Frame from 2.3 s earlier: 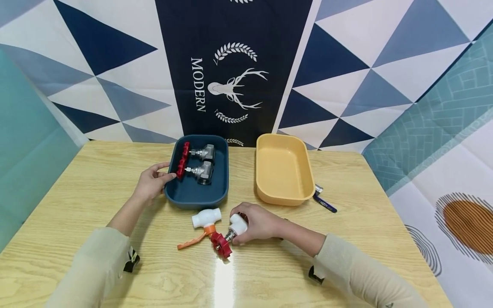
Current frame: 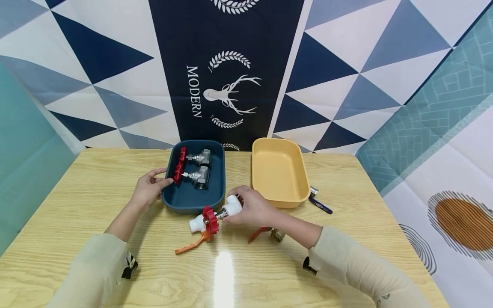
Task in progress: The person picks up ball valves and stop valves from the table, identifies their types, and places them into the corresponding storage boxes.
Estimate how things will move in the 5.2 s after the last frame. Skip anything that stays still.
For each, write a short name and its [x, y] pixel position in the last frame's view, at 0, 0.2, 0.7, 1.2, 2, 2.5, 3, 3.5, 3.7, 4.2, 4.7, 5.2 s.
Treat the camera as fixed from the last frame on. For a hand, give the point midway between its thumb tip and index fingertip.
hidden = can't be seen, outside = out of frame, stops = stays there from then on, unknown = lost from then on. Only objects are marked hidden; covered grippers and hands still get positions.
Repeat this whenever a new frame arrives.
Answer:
white stop valve with red handwheel: [222, 214] [221, 212] [220, 207] [217, 203] [211, 196] [207, 193] [204, 192] [202, 189] [202, 188] [199, 187] [196, 186] [195, 186]
right hand: [234, 210] [234, 207] [232, 203] [229, 199] [225, 192] [220, 189] [217, 187] [215, 185] [215, 185] [212, 183] [210, 184] [208, 183]

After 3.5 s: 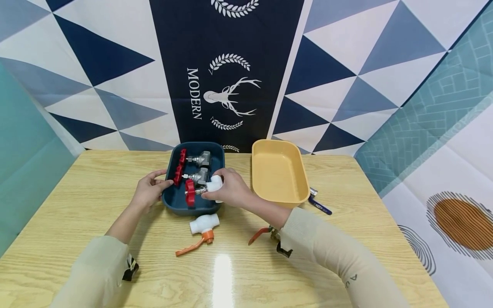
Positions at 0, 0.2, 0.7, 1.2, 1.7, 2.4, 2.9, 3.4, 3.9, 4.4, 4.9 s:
white stop valve with red handwheel: [203, 190] [202, 189] [199, 188] [197, 188] [195, 187] [192, 192] [191, 193] [191, 195] [190, 196] stops
right hand: [216, 186] [215, 186] [213, 185] [210, 185] [208, 185] [205, 187] [204, 188] [204, 190] [203, 191] stops

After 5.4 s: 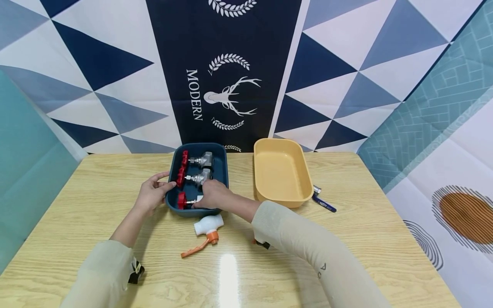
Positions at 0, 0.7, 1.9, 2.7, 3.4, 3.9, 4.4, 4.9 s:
white stop valve with red handwheel: [193, 202] [195, 202] [205, 206] stops
left hand: [180, 177] [180, 177] [180, 174] [196, 160] [226, 156] [241, 158] [257, 164] [261, 169]
right hand: [207, 201] [209, 204] [225, 181] [272, 173] [299, 173] [311, 171] [319, 173] [325, 175]

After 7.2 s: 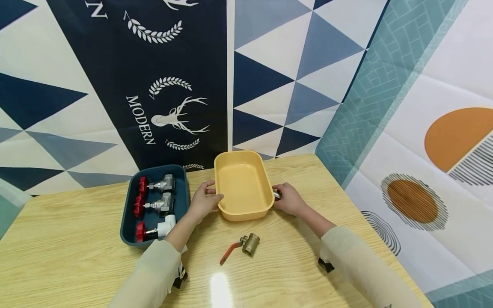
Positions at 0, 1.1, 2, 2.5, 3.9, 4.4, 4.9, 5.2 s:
silver ball valve with blue lever: [277, 195] [281, 188] [275, 177] [268, 173] [245, 168] [239, 168] stops
right hand: [281, 194] [286, 191] [279, 179] [272, 176] [250, 171] [245, 170] stops

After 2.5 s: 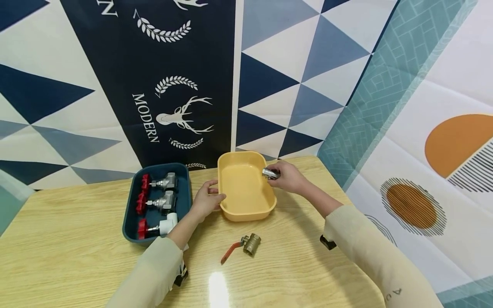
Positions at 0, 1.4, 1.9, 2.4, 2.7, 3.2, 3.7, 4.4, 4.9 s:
silver ball valve with blue lever: [271, 174] [248, 169] [243, 168] [241, 166] [241, 166] [241, 166] [239, 164] [237, 167] [235, 167]
right hand: [275, 176] [252, 171] [247, 170] [246, 169] [246, 169] [246, 168] [244, 166] [242, 168] [239, 170]

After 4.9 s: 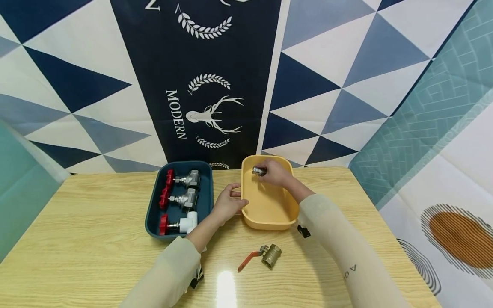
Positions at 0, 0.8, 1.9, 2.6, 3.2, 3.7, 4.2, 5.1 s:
right hand: [263, 175] [262, 176] [264, 177] [265, 179] [263, 175] [263, 174] [266, 176] [272, 182]

